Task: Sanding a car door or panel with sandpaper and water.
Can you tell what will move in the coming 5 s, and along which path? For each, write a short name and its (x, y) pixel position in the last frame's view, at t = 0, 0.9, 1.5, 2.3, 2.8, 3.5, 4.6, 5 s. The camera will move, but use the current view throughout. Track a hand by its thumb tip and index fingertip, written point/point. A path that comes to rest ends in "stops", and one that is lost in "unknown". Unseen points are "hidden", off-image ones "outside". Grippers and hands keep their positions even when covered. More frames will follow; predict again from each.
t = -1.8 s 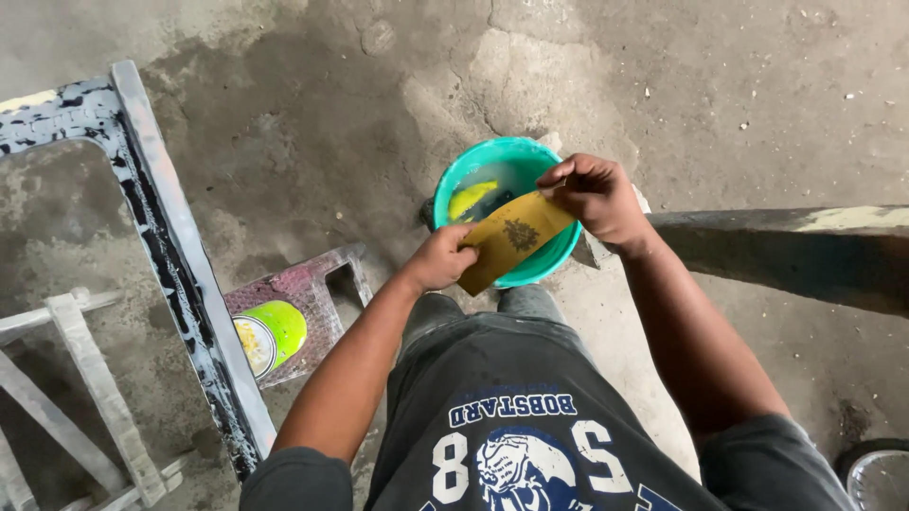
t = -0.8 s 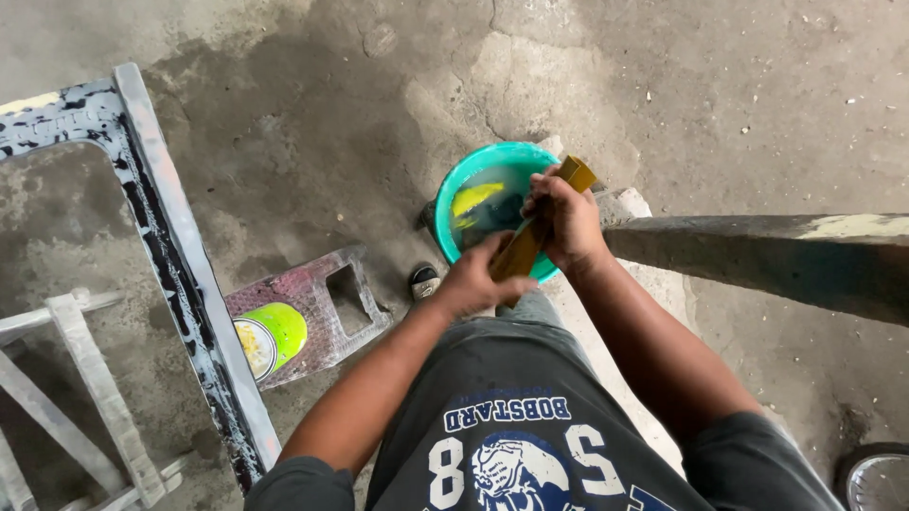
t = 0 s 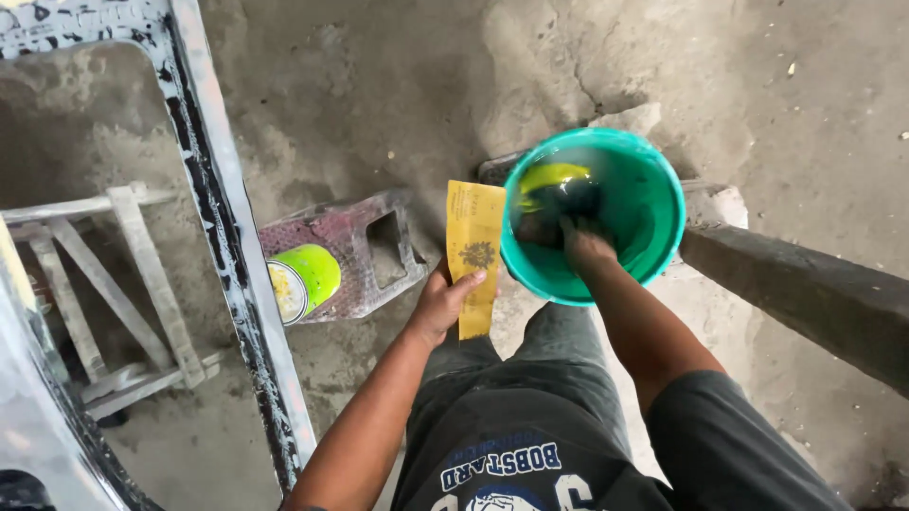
yellow-backed sandpaper sheet: (474, 255) (559, 233) (552, 231) (546, 216) (550, 235) (554, 232) (582, 224) (576, 243)
brown sanding block: (547, 230) (569, 227) (564, 232) (556, 223) (558, 243) (561, 239) (586, 227) (581, 241)
left hand: (480, 274)/(483, 258) (559, 230)/(550, 206) (554, 223)/(564, 211) (526, 217)/(561, 209) (550, 230)/(561, 213) (556, 238)/(556, 227) (569, 226)/(574, 211) (565, 227)/(546, 197)
right hand: (573, 250)/(564, 217) (570, 241)/(558, 217) (569, 248)/(568, 216) (549, 271)/(577, 222) (576, 247)/(581, 211) (577, 243)/(577, 216) (580, 244)/(597, 212) (583, 246)/(573, 221)

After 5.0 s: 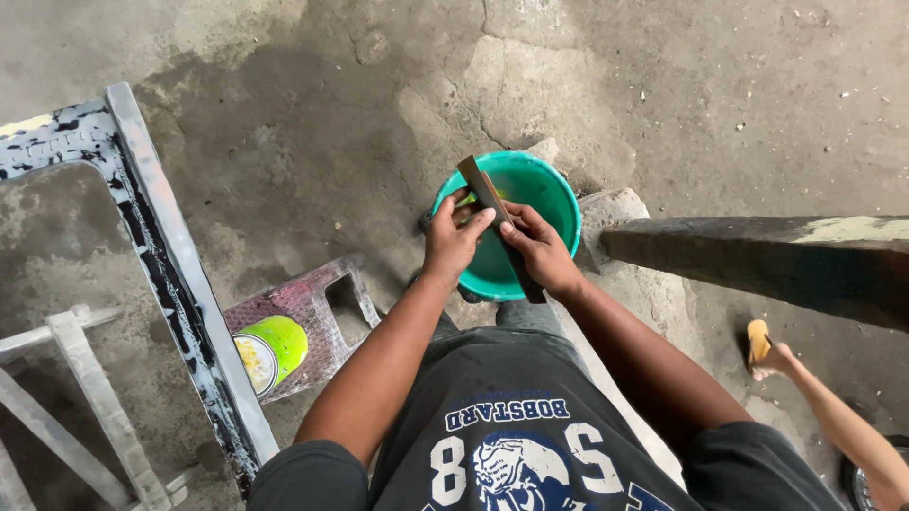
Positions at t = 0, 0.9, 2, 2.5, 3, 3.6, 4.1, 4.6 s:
yellow-backed sandpaper sheet: (501, 227) (489, 235) (512, 236) (547, 208) (549, 243) (551, 246) (533, 226) (510, 247)
brown sanding block: (506, 224) (489, 232) hidden hidden hidden hidden (539, 224) (517, 248)
yellow and dark gray rag: (467, 199) (467, 199) (467, 199) (467, 199) (521, 169) (563, 156) (513, 392) (432, 458)
left hand: (489, 213)/(472, 188) (474, 198)/(468, 203) (503, 204)/(480, 185) (541, 283)/(522, 232) (508, 236)/(508, 199) (530, 236)/(524, 227) (548, 235)/(526, 222) (509, 259)/(479, 254)
right hand: (505, 227)/(496, 206) (506, 251)/(493, 223) (530, 219)/(504, 203) (565, 199)/(547, 182) (552, 232)/(551, 214) (557, 231)/(555, 222) (538, 240)/(538, 208) (516, 264)/(512, 238)

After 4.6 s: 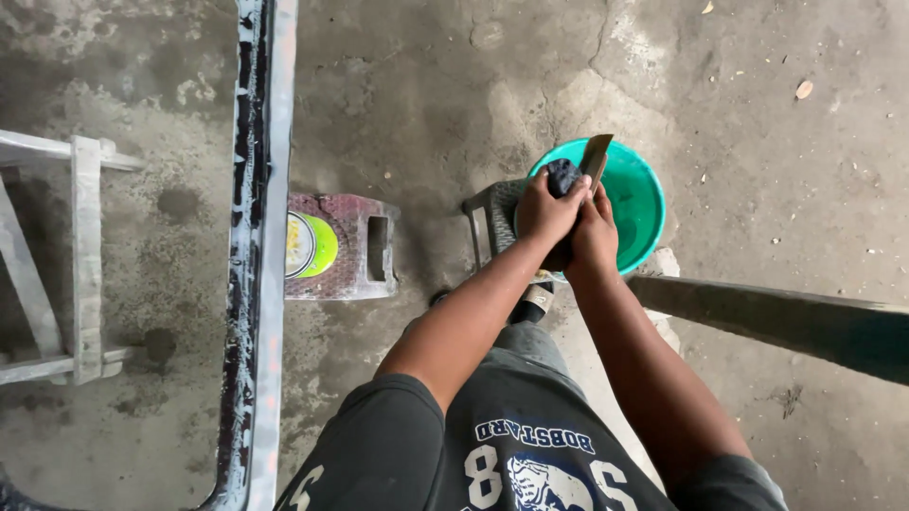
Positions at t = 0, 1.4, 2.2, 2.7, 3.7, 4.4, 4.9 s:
yellow-backed sandpaper sheet: (587, 177) (146, 318) (118, 294) (146, 280) (82, 314) (135, 319) (222, 249)
brown sanding block: (592, 180) (144, 309) (115, 285) (146, 271) (81, 312) (134, 318) (222, 247)
yellow and dark gray rag: (561, 179) (97, 328) outside outside outside (19, 239) (111, 156)
left hand: (587, 178)/(558, 175) (104, 315)/(90, 328) outside outside (21, 317)/(14, 305) (73, 254)/(57, 228) (160, 175)/(149, 153)
right hand: (587, 191)/(589, 173) (129, 311)/(132, 297) (105, 286)/(108, 272) (134, 274)/(144, 256) (90, 339)/(70, 306) (132, 346)/(124, 312) (211, 268)/(221, 237)

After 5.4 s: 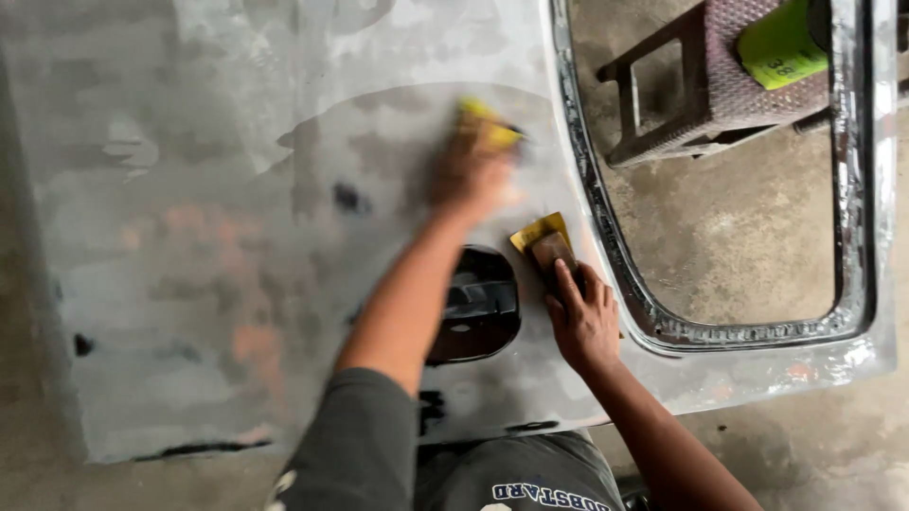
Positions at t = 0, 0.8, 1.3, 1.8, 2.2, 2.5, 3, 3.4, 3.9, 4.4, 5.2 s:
yellow-backed sandpaper sheet: (560, 270) (489, 262) (447, 290) (457, 273) (534, 238) (424, 285) (484, 265) (539, 250) (501, 269) (369, 309) (470, 244)
brown sanding block: (560, 268) (488, 259) (443, 287) (453, 268) (532, 235) (419, 280) (482, 260) (538, 244) (499, 264) (365, 308) (469, 241)
yellow and dark gray rag: (489, 129) (355, 333) (345, 343) (343, 343) (342, 345) (339, 344) (336, 344) (338, 340) (331, 341) (323, 348) (343, 353)
left hand: (511, 170)/(516, 155) (394, 357)/(376, 329) (388, 358)/(368, 334) (385, 361)/(363, 336) (382, 363)/(361, 338) (382, 362)/(361, 338) (381, 359)/(359, 335) (380, 357)/(358, 332) (375, 359)/(353, 335) (369, 367)/(349, 341) (370, 394)/(366, 363)
right hand: (550, 303)/(559, 262) (491, 286)/(483, 246) (459, 307)/(443, 271) (461, 291)/(446, 257) (508, 263)/(521, 221) (432, 310)/(406, 271) (476, 287)/(476, 247) (516, 272)/(530, 233) (498, 290)/(496, 255) (383, 333)/(347, 308) (460, 273)/(452, 241)

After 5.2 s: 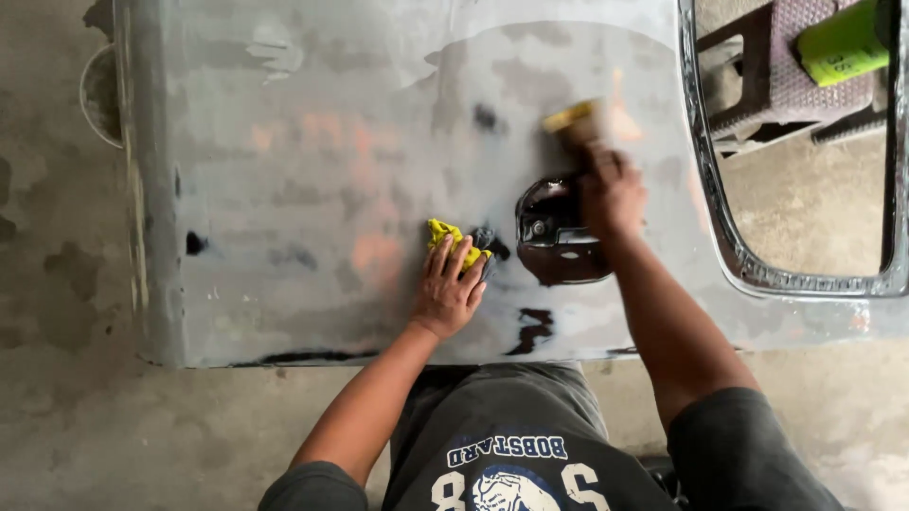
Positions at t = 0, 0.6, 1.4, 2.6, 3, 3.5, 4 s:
yellow-backed sandpaper sheet: (591, 153) (568, 159) (511, 180) (503, 287) (465, 319) (438, 321) (595, 282)
brown sanding block: (591, 150) (567, 155) (506, 177) (502, 284) (461, 317) (431, 318) (594, 278)
yellow and dark gray rag: (462, 244) (448, 263) (448, 281) (344, 283) (341, 285) (339, 285) (355, 285)
left hand: (482, 284)/(482, 254) (483, 290)/(471, 261) (474, 315)/(468, 287) (372, 313)/(364, 281) (370, 316)/(365, 284) (368, 316)/(362, 284) (388, 312)/(377, 283)
right hand: (575, 183)/(575, 148) (568, 180)/(566, 140) (508, 209)/(498, 163) (496, 318)/(498, 280) (471, 343)/(456, 307) (444, 341)/(430, 307) (582, 304)/(599, 271)

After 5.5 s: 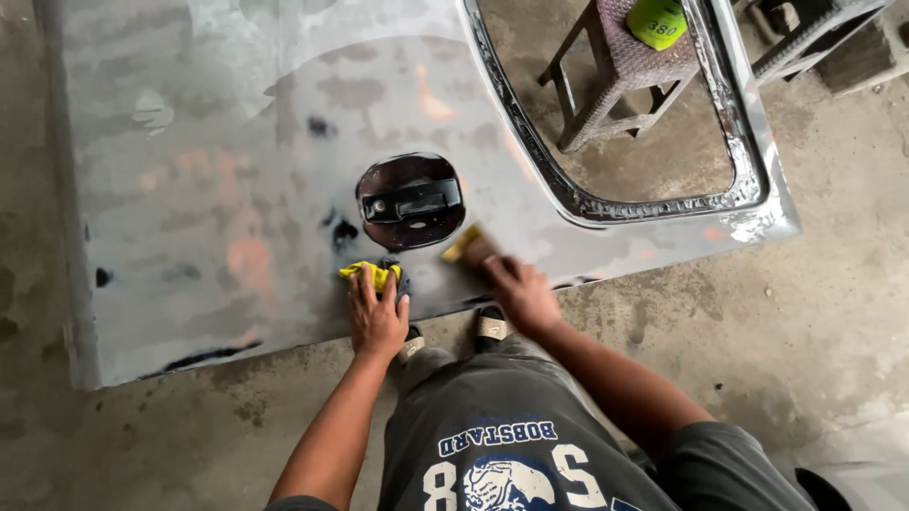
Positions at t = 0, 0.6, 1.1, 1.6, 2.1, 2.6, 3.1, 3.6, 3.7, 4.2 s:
yellow-backed sandpaper sheet: (493, 270) (487, 265) (559, 260) (511, 273) (526, 272) (514, 245) (549, 225) (567, 224) (533, 232) (548, 229)
brown sanding block: (490, 265) (486, 261) (560, 254) (508, 268) (522, 268) (512, 243) (546, 220) (565, 217) (531, 228) (545, 222)
yellow and dark gray rag: (374, 275) (347, 281) (339, 282) (362, 283) (464, 261) (401, 259) (413, 259) (405, 262) (405, 260) (395, 257)
left hand: (406, 298)/(391, 270) (378, 304)/(364, 277) (368, 306)/(355, 278) (387, 305)/(374, 278) (475, 289)/(476, 265) (426, 276)/(413, 253) (441, 288)/(437, 261) (432, 284)/(423, 257) (432, 286)/(421, 258) (416, 288)/(410, 260)
right hand: (500, 293)/(489, 260) (495, 285)/(483, 254) (548, 276)/(562, 245) (518, 287)/(503, 265) (528, 298)/(524, 266) (515, 274)/(512, 236) (544, 253)/(548, 214) (558, 247)/(566, 209) (534, 258)/(535, 223) (535, 253)/(543, 215)

